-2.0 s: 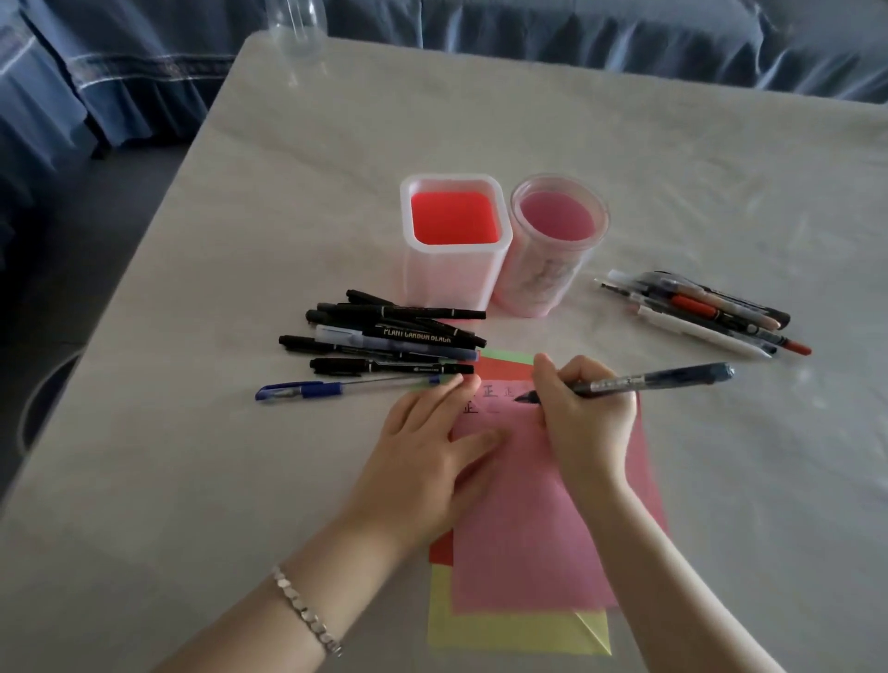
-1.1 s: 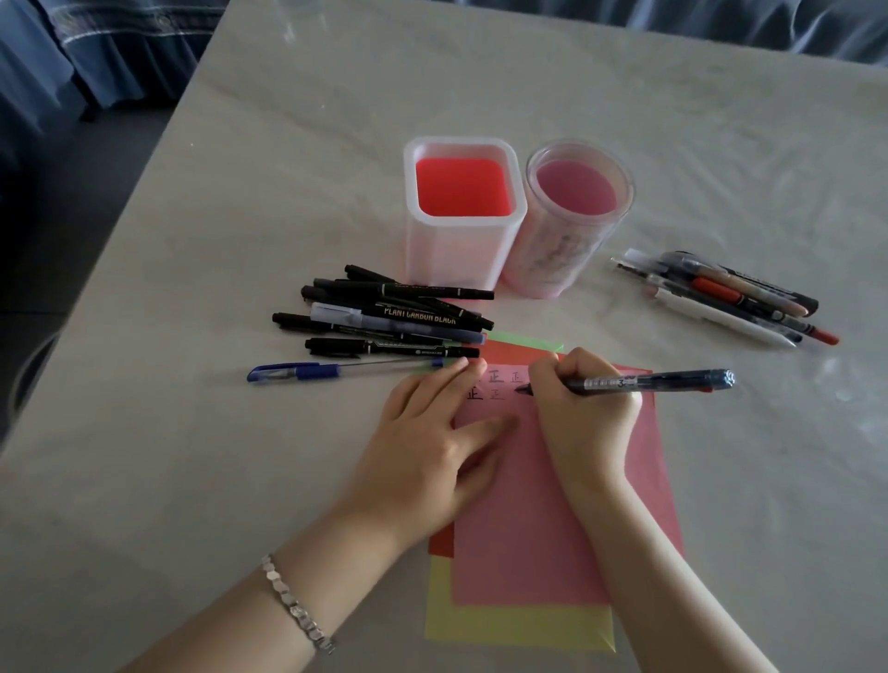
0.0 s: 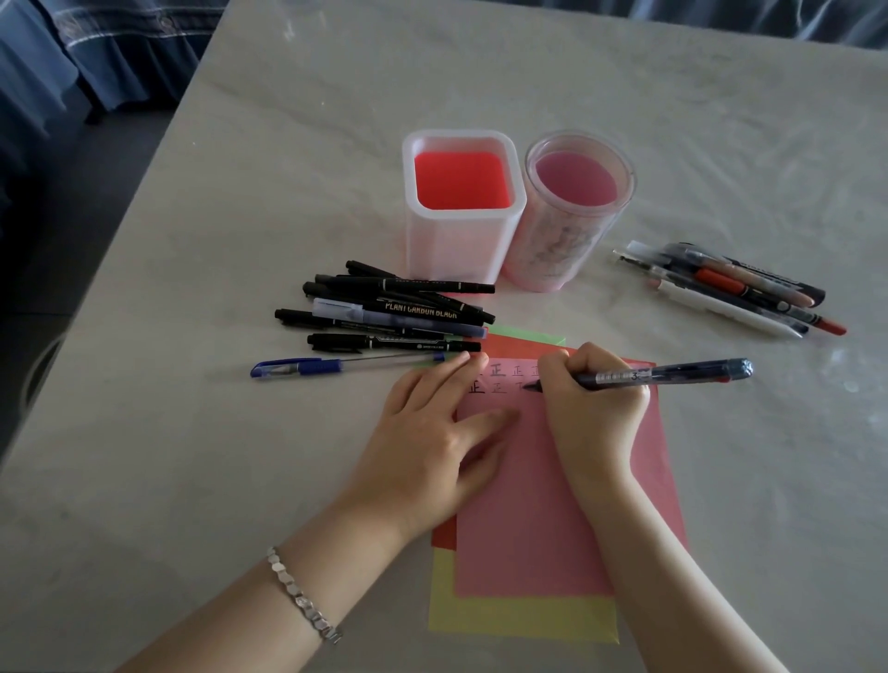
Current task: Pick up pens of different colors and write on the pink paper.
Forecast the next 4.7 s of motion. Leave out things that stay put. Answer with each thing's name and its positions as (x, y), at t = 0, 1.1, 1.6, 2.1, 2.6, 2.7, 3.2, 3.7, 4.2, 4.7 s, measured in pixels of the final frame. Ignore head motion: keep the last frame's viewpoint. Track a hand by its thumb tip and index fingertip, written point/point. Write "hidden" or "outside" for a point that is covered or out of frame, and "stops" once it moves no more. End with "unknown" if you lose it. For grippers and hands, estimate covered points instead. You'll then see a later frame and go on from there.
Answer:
dark blue retractable pen: (640, 376) (684, 373) (768, 379) (705, 429) (695, 452) (683, 443) (622, 424) (476, 354) (401, 286) (373, 296)
white retractable pen: (727, 308) (727, 308) (727, 308) (727, 308) (727, 308) (727, 308) (727, 308) (727, 308) (723, 313) (771, 266)
left hand: (500, 437)/(511, 415) (500, 440)/(507, 420) (497, 440)/(511, 414) (499, 439)/(510, 412) (497, 437)/(508, 410) (498, 439)/(510, 409) (594, 436)/(600, 356) (441, 365)/(445, 346) (321, 302)/(342, 288) (486, 406)/(494, 367)
right hand: (551, 361)/(568, 394) (580, 327)/(596, 366) (721, 315)/(711, 362) (690, 334)/(643, 341) (667, 348)/(662, 401) (657, 366)/(612, 374) (597, 426)/(605, 414) (699, 309)/(687, 288) (676, 304)/(684, 297) (771, 244)/(730, 293)

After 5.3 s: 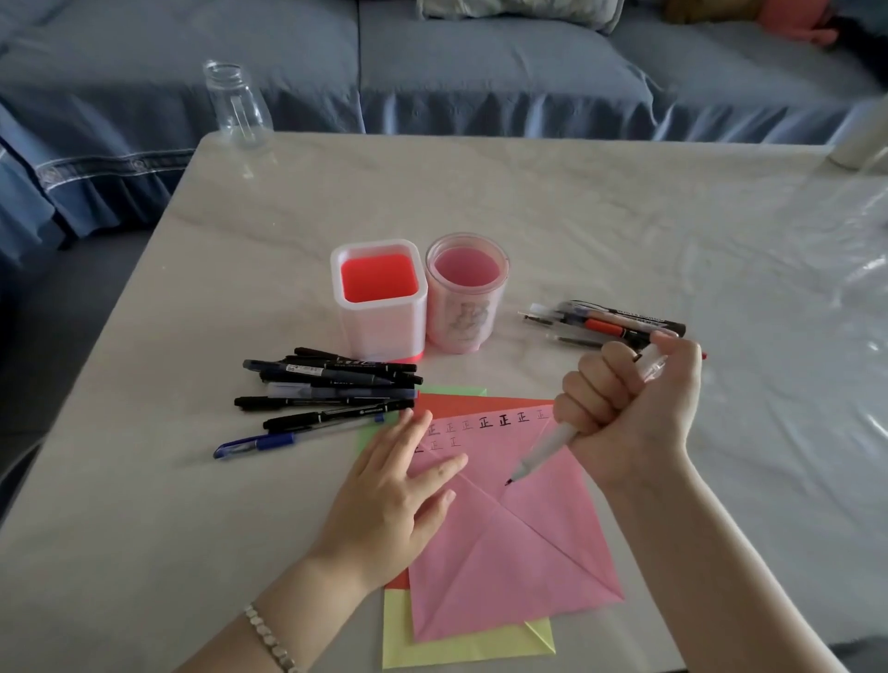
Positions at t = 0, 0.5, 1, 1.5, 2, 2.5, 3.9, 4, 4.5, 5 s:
white retractable pen: (590, 412) (570, 372) (561, 412) (539, 417) (537, 418) (537, 416) (542, 413) (549, 411) (630, 399) (566, 441)
right hand: (650, 339)/(644, 393) (608, 314)/(533, 360) (515, 376)/(495, 384) (491, 406)/(508, 441) (487, 409)/(499, 442) (489, 405)/(501, 438) (497, 414)/(511, 441) (500, 410)/(515, 439) (598, 374)/(574, 405) (552, 391)/(523, 394)

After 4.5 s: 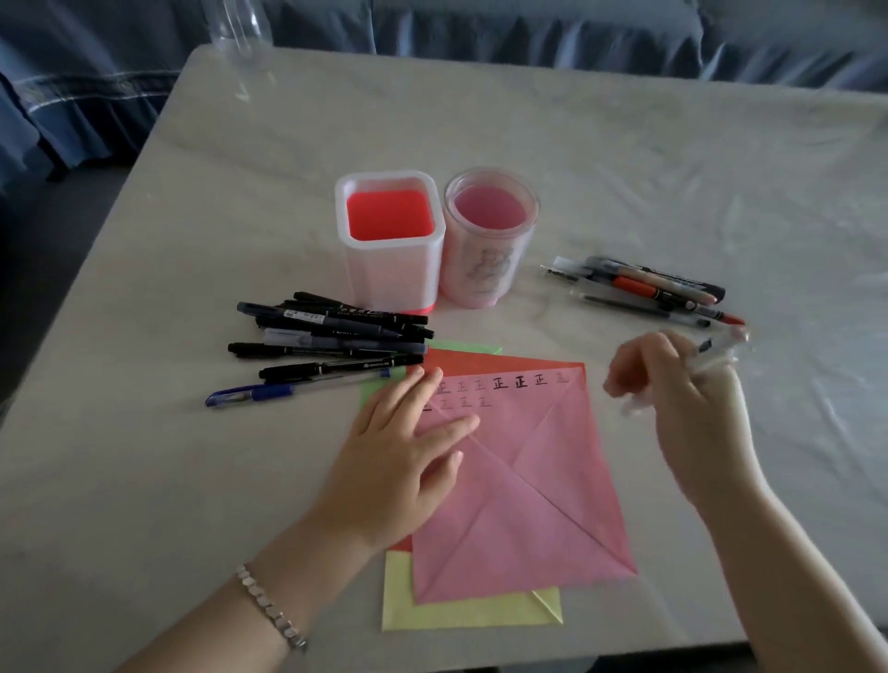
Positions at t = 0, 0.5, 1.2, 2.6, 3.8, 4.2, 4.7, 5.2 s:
white retractable pen: (687, 369) (602, 415) (606, 418) (400, 325) (343, 360) stops
gray gel pen with barcode label: (641, 308) (641, 308) (641, 308) (641, 308) (504, 358) (607, 439) (650, 430) (653, 404)
clear pen cap: hidden hidden hidden hidden hidden hidden (386, 390) (355, 428)
left hand: (454, 448)/(472, 421) (454, 448)/(472, 421) (457, 455)/(465, 434) (370, 332)/(384, 323) (469, 393)/(471, 420) (548, 483)/(545, 492) (384, 395)/(392, 404) (484, 456)/(497, 421)
right hand: (637, 339)/(609, 372) (588, 355)/(552, 357) (606, 347)/(572, 375) (627, 327)/(612, 301) (540, 394)/(544, 401) (529, 403)/(570, 466) (596, 379)/(619, 441) (598, 349)/(578, 384)

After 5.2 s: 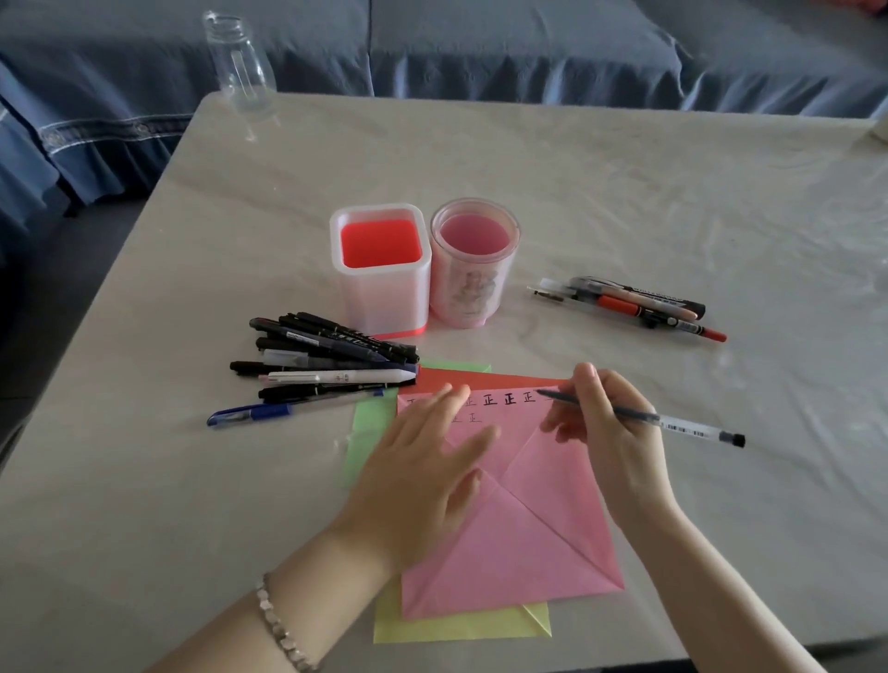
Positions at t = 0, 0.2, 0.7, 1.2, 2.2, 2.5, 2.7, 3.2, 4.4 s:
gray gel pen with barcode label: (641, 416) (619, 393) (583, 407) (580, 407) (582, 403) (577, 402) (580, 402) (588, 402) (605, 437)
clear pen cap: (347, 444) (347, 444) (347, 444) (347, 444) (347, 444) (347, 444) (347, 444) (347, 444) (426, 419)
left hand: (473, 466)/(485, 433) (483, 478)/(491, 444) (488, 479)/(497, 447) (488, 479)/(497, 447) (485, 473)/(495, 443) (486, 474)/(495, 443) (485, 474)/(494, 444) (486, 472)/(495, 441) (442, 441)/(444, 414)
right hand: (578, 361)/(559, 395) (544, 346)/(547, 388) (520, 390)/(535, 417) (515, 385)/(532, 418) (518, 390)/(535, 416) (514, 389)/(532, 416) (518, 393)/(533, 417) (527, 389)/(545, 415) (599, 380)/(521, 421)

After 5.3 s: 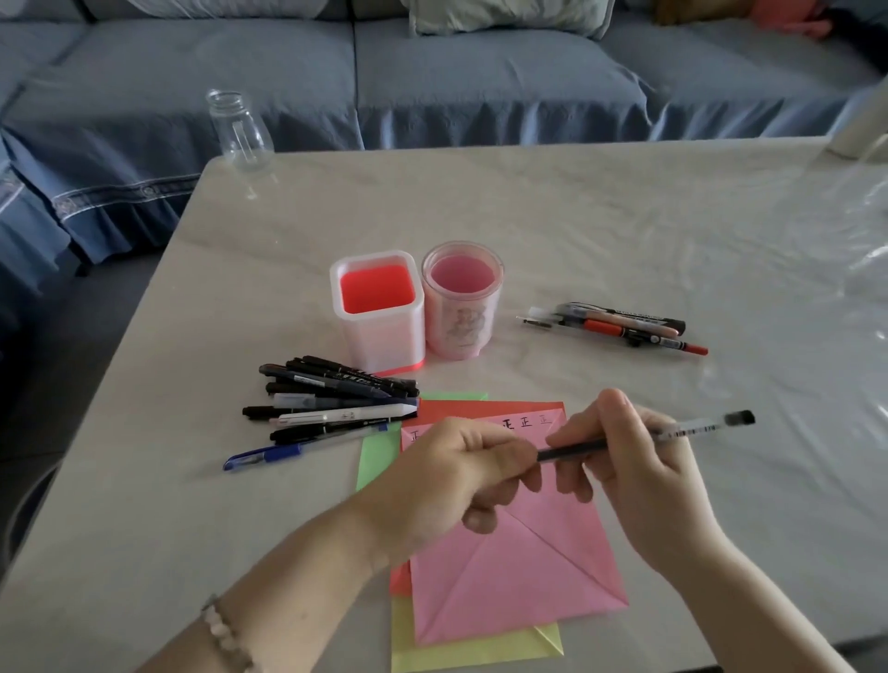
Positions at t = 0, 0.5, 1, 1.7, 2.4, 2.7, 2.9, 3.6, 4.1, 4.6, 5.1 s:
gray gel pen with barcode label: (631, 438) (571, 415) (377, 416) (350, 368) stops
frosted white gel pen with black end: hidden hidden (574, 335) (492, 424) (542, 434) (568, 433) (605, 433) (581, 416) (569, 421) (569, 421) (572, 445)
left hand: (536, 451)/(537, 493) (516, 422)/(522, 435) (333, 424)/(341, 414) (447, 432)/(449, 405) (502, 482)/(505, 481) (456, 462)/(478, 435) (369, 464)/(390, 434) (494, 506)/(502, 472) (499, 503)/(507, 467) (499, 499)/(506, 466) (491, 500)/(494, 480)
right hand: (595, 387)/(550, 454) (539, 394)/(517, 430) (551, 335)/(553, 318) (455, 440)/(453, 432) (499, 401)/(519, 452) (533, 395)/(535, 441) (569, 399)/(544, 421) (526, 388)/(537, 434) (525, 406)/(542, 445) (525, 409)/(543, 442) (522, 450)/(512, 449)

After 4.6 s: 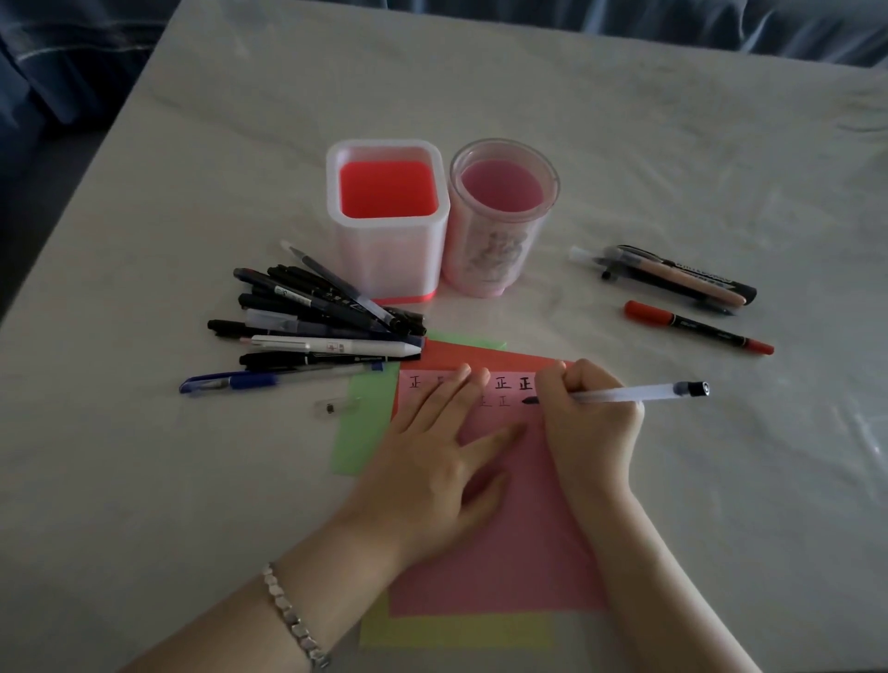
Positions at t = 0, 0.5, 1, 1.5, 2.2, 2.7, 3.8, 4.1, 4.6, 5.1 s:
frosted white gel pen with black end: (617, 395) (620, 428) (656, 434) (635, 420) (560, 379) (560, 396) (41, 272) outside hidden hidden
clear pen cap with black dot: (334, 408) (334, 408) (334, 408) (341, 398) (354, 377) (363, 393) outside hidden hidden hidden
left hand: (506, 466)/(517, 427) (496, 466)/(500, 441) (487, 461)/(496, 438) (370, 396)/(381, 368) (363, 392)/(374, 380) (371, 410)/(390, 376) outside outside (7, 327)/(0, 273) (466, 448)/(459, 401)
right hand: (551, 366)/(570, 410) (542, 415)/(533, 415) (584, 434)/(572, 441) (551, 410)/(543, 417) (465, 356)/(436, 374) (459, 385)/(433, 403) outside (24, 372)/outside (202, 383)/(169, 390) (580, 374)/(563, 363)

